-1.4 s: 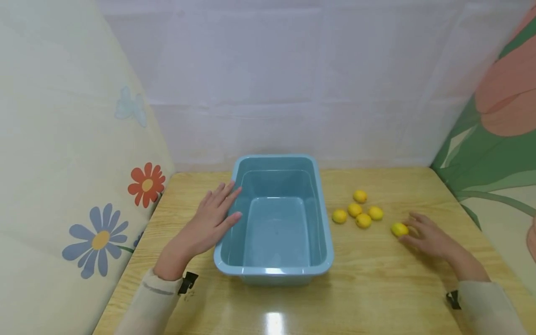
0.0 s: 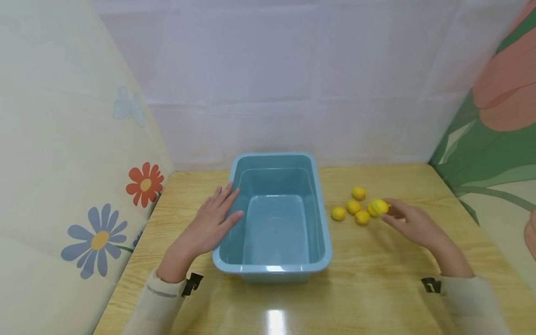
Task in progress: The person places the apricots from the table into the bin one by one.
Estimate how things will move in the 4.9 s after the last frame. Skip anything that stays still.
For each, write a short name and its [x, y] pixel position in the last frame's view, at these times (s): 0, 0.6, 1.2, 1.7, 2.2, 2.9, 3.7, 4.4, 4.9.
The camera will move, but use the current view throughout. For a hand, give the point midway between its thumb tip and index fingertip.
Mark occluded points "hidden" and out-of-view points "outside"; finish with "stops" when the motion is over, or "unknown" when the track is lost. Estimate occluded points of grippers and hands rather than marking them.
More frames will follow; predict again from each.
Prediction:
small yellow apricot: [379, 207] [362, 204] [345, 198] [321, 200] [289, 246] [289, 246] [289, 246] hidden hidden
right hand: [372, 208] [355, 205] [336, 202] [311, 203] [303, 206] [328, 195] [355, 194] [365, 200] [369, 205]

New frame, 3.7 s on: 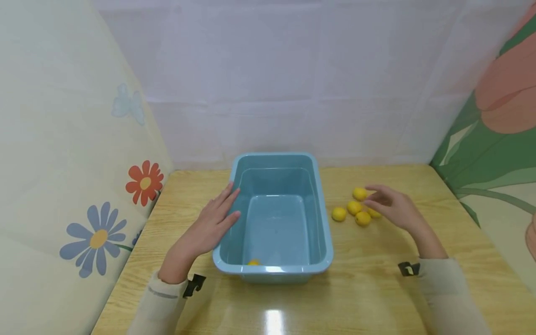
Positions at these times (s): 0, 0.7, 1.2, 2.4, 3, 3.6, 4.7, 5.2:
small yellow apricot: [374, 212] [374, 212] [374, 212] [374, 209] [371, 204] [365, 200] [349, 195] [336, 196]
right hand: [356, 195] [366, 200] [369, 205] [363, 207] [360, 203] [354, 198] [337, 195] [325, 197]

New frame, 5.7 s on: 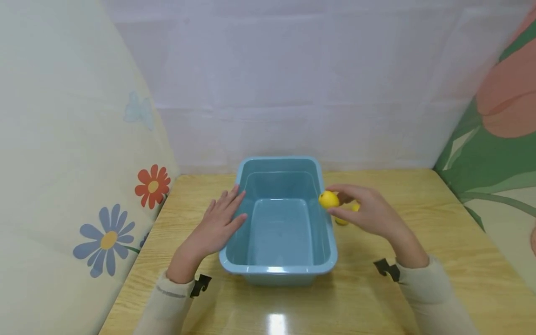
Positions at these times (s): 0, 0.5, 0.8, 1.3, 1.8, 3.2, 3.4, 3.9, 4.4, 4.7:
small yellow apricot: [329, 200] [320, 201] [314, 203] [257, 248] stops
right hand: [318, 202] [309, 203] [303, 205] [303, 202] [323, 189] [354, 184] [357, 186] [357, 192] [355, 194] [355, 196]

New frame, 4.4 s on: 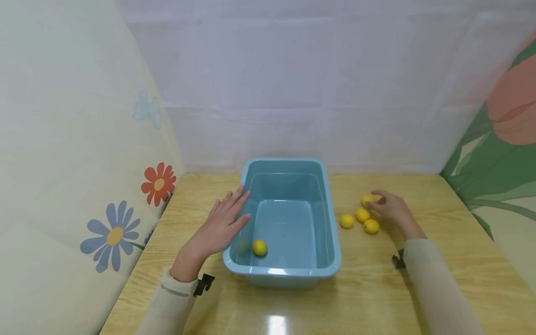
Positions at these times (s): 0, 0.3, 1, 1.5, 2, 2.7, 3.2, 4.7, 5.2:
small yellow apricot: [368, 202] [369, 201] [366, 197] [361, 195] [359, 195] [350, 196] [335, 198] hidden [308, 266]
right hand: [360, 197] [360, 199] [357, 195] [352, 193] [350, 195] [340, 195] [325, 197] [331, 196] [345, 195]

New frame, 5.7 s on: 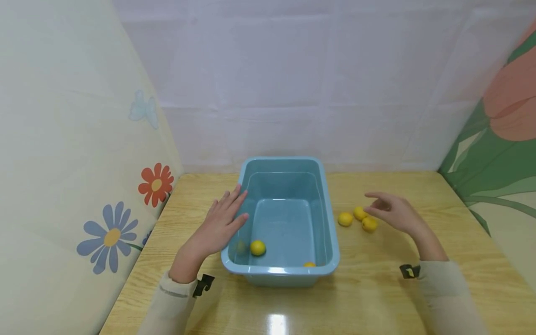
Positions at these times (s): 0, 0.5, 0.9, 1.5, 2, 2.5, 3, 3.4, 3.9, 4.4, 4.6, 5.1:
small yellow apricot: [369, 224] [369, 224] [369, 224] [369, 224] [370, 223] [368, 218] [363, 213] [359, 207] [352, 204] [336, 210] [328, 213] [310, 234]
right hand: [357, 203] [360, 213] [360, 219] [361, 223] [360, 223] [359, 219] [354, 214] [349, 209] [343, 206] [328, 212] [320, 215] [311, 216]

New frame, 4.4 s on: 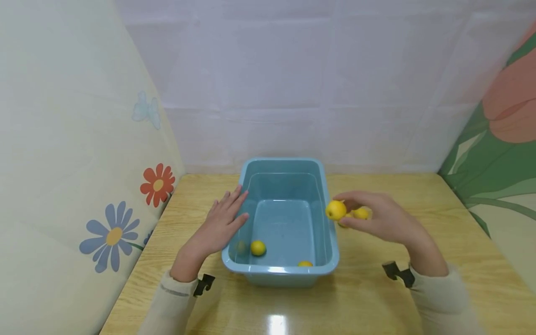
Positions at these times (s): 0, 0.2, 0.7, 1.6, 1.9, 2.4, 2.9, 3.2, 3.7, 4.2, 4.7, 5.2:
small yellow apricot: [336, 210] [327, 214] [310, 235] [281, 203] stops
right hand: [328, 213] [320, 215] [310, 216] [324, 209] [330, 205] [343, 203] [352, 204] [354, 206] stops

